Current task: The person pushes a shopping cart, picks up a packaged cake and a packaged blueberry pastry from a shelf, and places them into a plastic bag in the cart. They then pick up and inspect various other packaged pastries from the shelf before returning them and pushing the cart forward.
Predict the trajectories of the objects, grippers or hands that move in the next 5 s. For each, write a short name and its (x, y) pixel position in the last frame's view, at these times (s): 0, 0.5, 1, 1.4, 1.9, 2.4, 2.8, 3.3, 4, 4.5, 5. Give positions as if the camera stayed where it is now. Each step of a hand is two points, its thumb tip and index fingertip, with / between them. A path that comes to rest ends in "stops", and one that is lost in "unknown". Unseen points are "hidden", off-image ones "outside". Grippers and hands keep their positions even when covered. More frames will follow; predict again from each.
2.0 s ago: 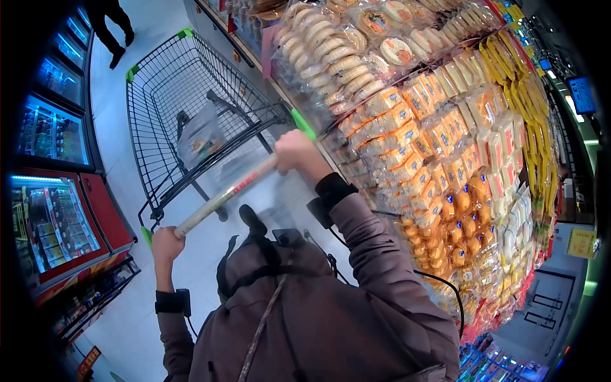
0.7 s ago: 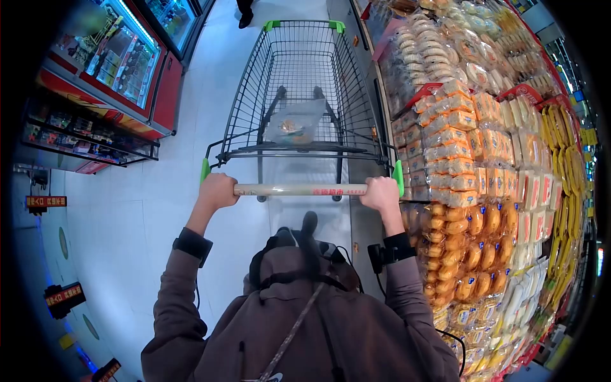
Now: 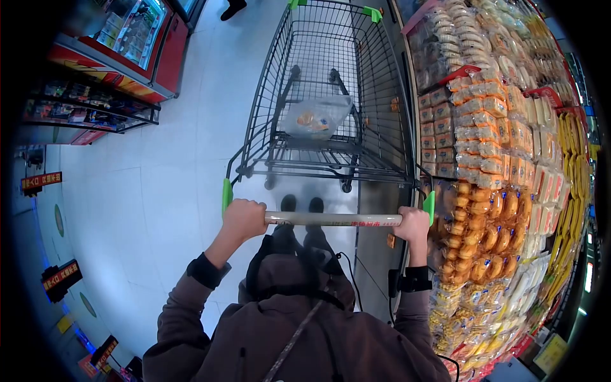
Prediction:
wire shopping cart with green corners: (323, 110) (336, 128) (340, 126) (330, 115) (332, 106) (324, 112) (324, 112) (324, 112) (332, 59) (340, 35) (343, 23)
orange packaged cake: (307, 120) (307, 120) (307, 120) (307, 120) (307, 120) (324, 108) (323, 113) (321, 101) outside (488, 65) (509, 177)
left hand: (267, 219)/(257, 215) (282, 246)/(271, 241) (286, 235)/(275, 233) (287, 220)/(278, 217) (301, 219)/(276, 212) (302, 199)/(278, 195) (303, 192)/(280, 180) (298, 172)/(272, 159) (300, 108)/(275, 101) (294, 61)/(275, 58) (297, 38)/(279, 39)
right hand: (393, 220)/(402, 218) (398, 238)/(410, 235) (406, 227)/(414, 225) (407, 213)/(415, 209) (370, 115)/(371, 109) (329, 107)/(328, 108) (322, 111)/(323, 111) (326, 103)/(325, 99) (379, 7)/(381, 1) (495, 78)/(476, 61) (514, 190)/(506, 167)

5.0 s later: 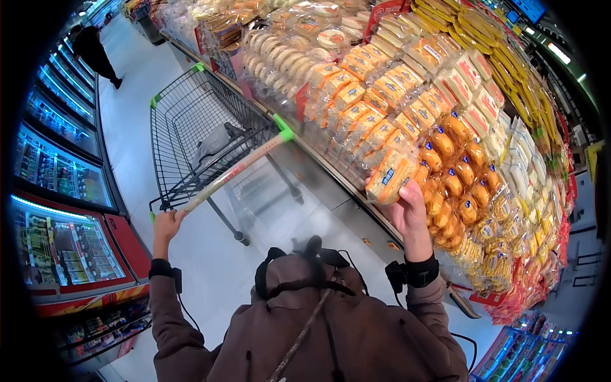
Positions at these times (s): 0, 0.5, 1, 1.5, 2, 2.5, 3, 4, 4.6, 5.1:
orange packaged cake: (390, 177) (408, 174) (415, 180) (390, 144) (377, 147) (388, 124) (364, 104) stops
left hand: (182, 211)/(175, 220) (178, 198)/(175, 203) (379, 175)/(390, 129) (360, 128)/(377, 100) (349, 127)/(369, 104) (340, 98)/(354, 85) (337, 101)/(347, 88) (338, 102)/(347, 87) (339, 98)/(351, 84) (346, 106)/(360, 93)
right hand: (402, 189)/(385, 163) (414, 186)/(402, 161) (404, 182)/(421, 157) (394, 154)/(422, 127) (378, 153)/(390, 136) (384, 125)/(398, 117) (347, 111)/(364, 97) (349, 113)/(367, 93) (359, 124)/(381, 105) (374, 175)/(380, 161)

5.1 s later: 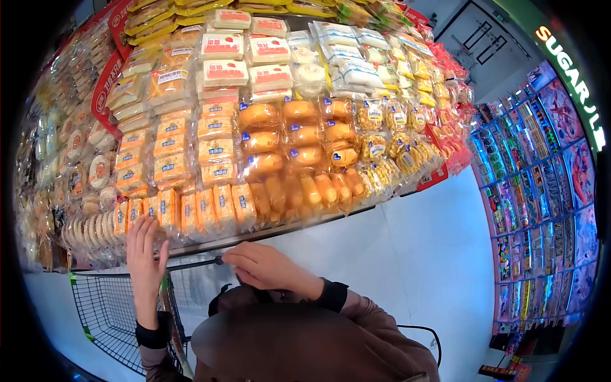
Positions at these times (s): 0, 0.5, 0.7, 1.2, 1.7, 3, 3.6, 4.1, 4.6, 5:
wire shopping cart with green corners: (122, 320) (122, 320) (122, 320) (139, 332) (142, 326) (121, 321) (108, 322) (97, 325) (89, 322) (85, 321)
left hand: (161, 243)/(153, 223) (177, 314)/(163, 303) (192, 359)/(178, 357) outside outside outside outside (116, 379)/outside (101, 371)/(110, 376) (92, 366)/(100, 371)
right hand: (239, 271)/(229, 259) (266, 282)/(263, 276) (255, 292)/(251, 287) (177, 323)/(161, 313) (162, 317)/(166, 308) (131, 318)/(138, 311) (106, 319)/(112, 314) (87, 316)/(91, 312) (74, 312)/(76, 309) (66, 311)/(68, 307)

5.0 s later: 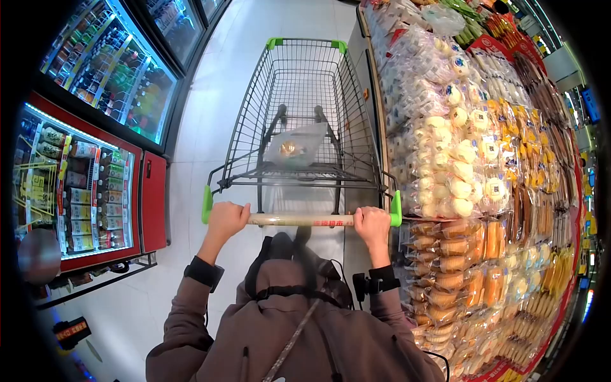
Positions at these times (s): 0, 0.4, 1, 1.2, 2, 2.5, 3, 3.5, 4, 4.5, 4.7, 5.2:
clear plastic bag with green print: (295, 147) (295, 147) (295, 147) (299, 146) (300, 166) (300, 168) (302, 170) (302, 168) (302, 175) (302, 174) (302, 172) (307, 166)
left hand: (248, 206)/(239, 216) (250, 195)/(240, 206) (239, 142)/(233, 140) (246, 113)/(241, 110) (288, 134)/(280, 125) (282, 115)/(281, 115) (283, 116)/(283, 117) (282, 117)/(282, 118) (284, 120)/(283, 121) (285, 121)/(284, 123) (285, 122)/(284, 123) (287, 117)/(288, 118)
right hand: (359, 210)/(363, 217) (358, 199)/(362, 206) (311, 108)/(316, 110) (304, 119)/(309, 123) (299, 153)/(300, 155) (300, 140)/(299, 141) (298, 137)/(297, 136) (292, 132)/(296, 131) (293, 140)/(292, 137) (298, 135)/(296, 134) (299, 128)/(297, 128) (295, 135)/(297, 139)

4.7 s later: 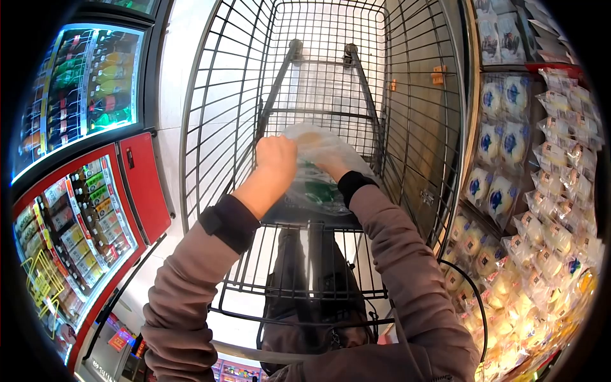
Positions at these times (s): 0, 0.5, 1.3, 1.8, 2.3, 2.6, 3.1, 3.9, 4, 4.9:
white packaged blueberry pastry: hidden hidden (328, 238) outside outside outside outside outside outside outside
left hand: (284, 160)/(284, 158) (286, 173)/(287, 171) (278, 339)/(256, 321) outside outside outside outside outside outside outside
right hand: (314, 153)/(311, 148) (307, 163)/(310, 164) (346, 252)/(342, 230) outside outside outside outside outside outside outside

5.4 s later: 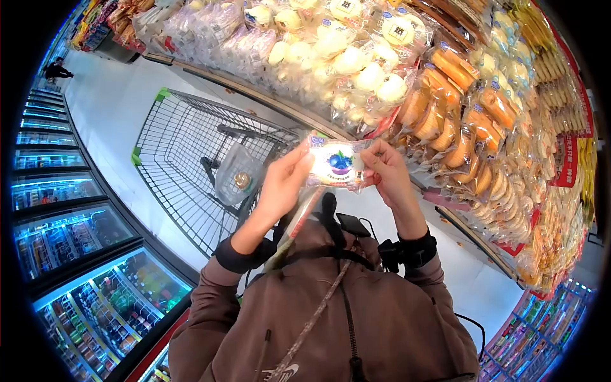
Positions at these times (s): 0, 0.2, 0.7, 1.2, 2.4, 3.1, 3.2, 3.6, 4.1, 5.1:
wire shopping cart with green corners: (216, 168) (216, 168) (216, 168) (216, 168) (163, 142) (145, 126) (143, 124) (138, 115) stops
white packaged blueberry pastry: (337, 162) (327, 160) (308, 154) (286, 149) (261, 103) (226, 67) (225, 66) (219, 59) (238, 60) (256, 72)
left hand: (309, 158)/(315, 143) (299, 154)/(307, 140) (279, 144)/(292, 133) (253, 145)/(261, 126) (214, 146)/(215, 113) (188, 135)/(190, 104) (186, 133)/(188, 103) (180, 129)/(182, 100) (167, 97)/(172, 72) (251, 14)/(259, 5)
right hand: (365, 149)/(368, 156) (356, 148)/(358, 155) (337, 143)/(341, 150) (315, 139)/(321, 146) (288, 92)/(293, 98) (247, 57)/(250, 61) (244, 54)/(248, 59) (235, 49)/(240, 54) (257, 54)/(260, 59) (273, 77)/(274, 81)

